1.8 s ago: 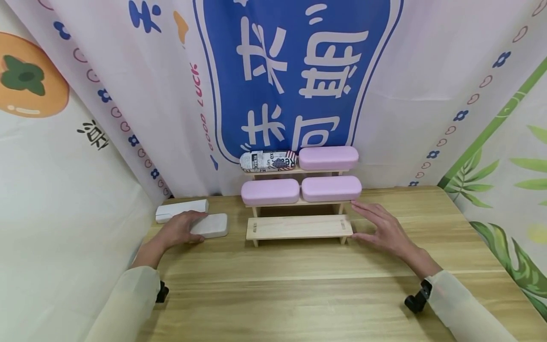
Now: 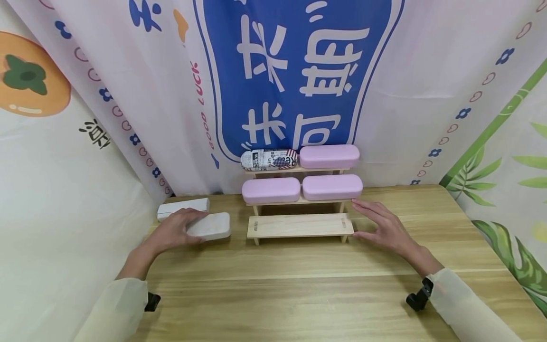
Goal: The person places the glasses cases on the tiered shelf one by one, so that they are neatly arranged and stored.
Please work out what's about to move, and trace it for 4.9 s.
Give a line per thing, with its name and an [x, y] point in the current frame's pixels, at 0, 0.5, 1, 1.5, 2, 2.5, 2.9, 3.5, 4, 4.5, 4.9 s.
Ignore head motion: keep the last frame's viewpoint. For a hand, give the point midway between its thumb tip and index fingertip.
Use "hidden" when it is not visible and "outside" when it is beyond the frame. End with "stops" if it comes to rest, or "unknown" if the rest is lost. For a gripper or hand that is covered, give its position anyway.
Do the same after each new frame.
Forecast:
rounded off-white glasses case: [205, 227] [213, 228] [225, 229] [241, 231] [257, 229] [273, 228] [284, 227] [297, 225] [306, 225] [314, 223] [322, 222]
left hand: [200, 226] [207, 228] [219, 230] [234, 231] [250, 230] [265, 229] [276, 228] [289, 225] [298, 225] [306, 224] [314, 223]

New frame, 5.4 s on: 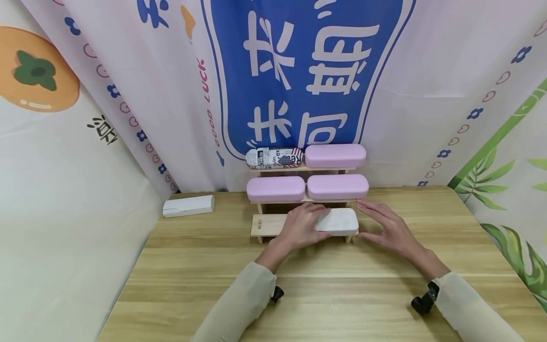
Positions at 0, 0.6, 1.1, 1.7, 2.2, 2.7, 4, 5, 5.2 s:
left hand: [323, 222] [326, 221] [329, 220] [328, 220] [318, 224] [305, 226] [287, 226] [239, 218] [234, 217]

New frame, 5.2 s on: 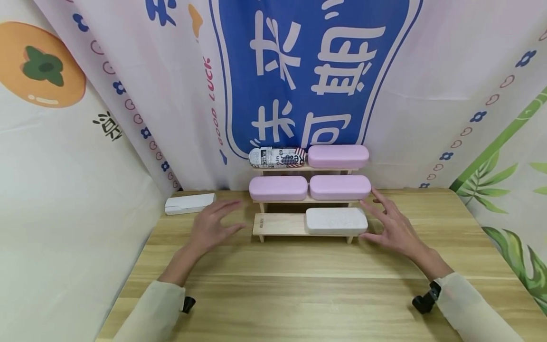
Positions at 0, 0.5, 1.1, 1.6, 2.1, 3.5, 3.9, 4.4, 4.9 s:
angular white glasses case: [190, 203] [190, 203] [190, 203] [190, 204] [191, 204] [193, 207] [194, 211] [197, 213] [200, 213]
left hand: [237, 216] [223, 213] [213, 207] [204, 203] [201, 202] [196, 208] [196, 210] [198, 212] [200, 213]

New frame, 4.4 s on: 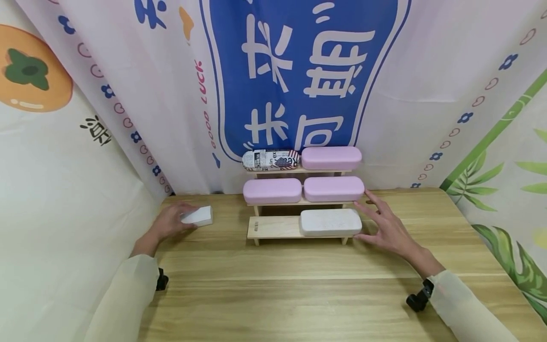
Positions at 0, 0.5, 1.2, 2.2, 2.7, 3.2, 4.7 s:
angular white glasses case: [190, 218] [193, 217] [197, 219] [203, 220] [207, 221] [211, 222] [233, 225]
left hand: [191, 217] [194, 217] [198, 218] [203, 218] [206, 219] [211, 222] [231, 225]

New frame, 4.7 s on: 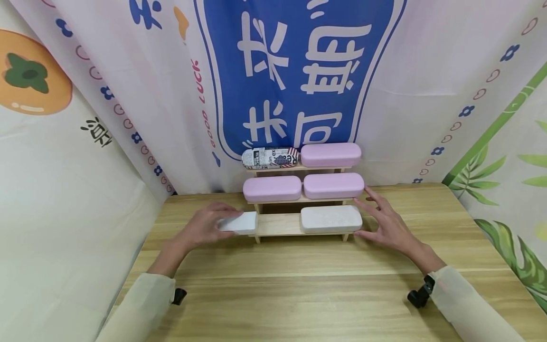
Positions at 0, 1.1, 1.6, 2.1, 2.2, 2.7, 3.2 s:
angular white glasses case: [232, 223] [254, 223] [262, 223] [267, 222] [269, 222] stops
left hand: [231, 224] [254, 224] [261, 224] [267, 223] [268, 223] [271, 223] [273, 223]

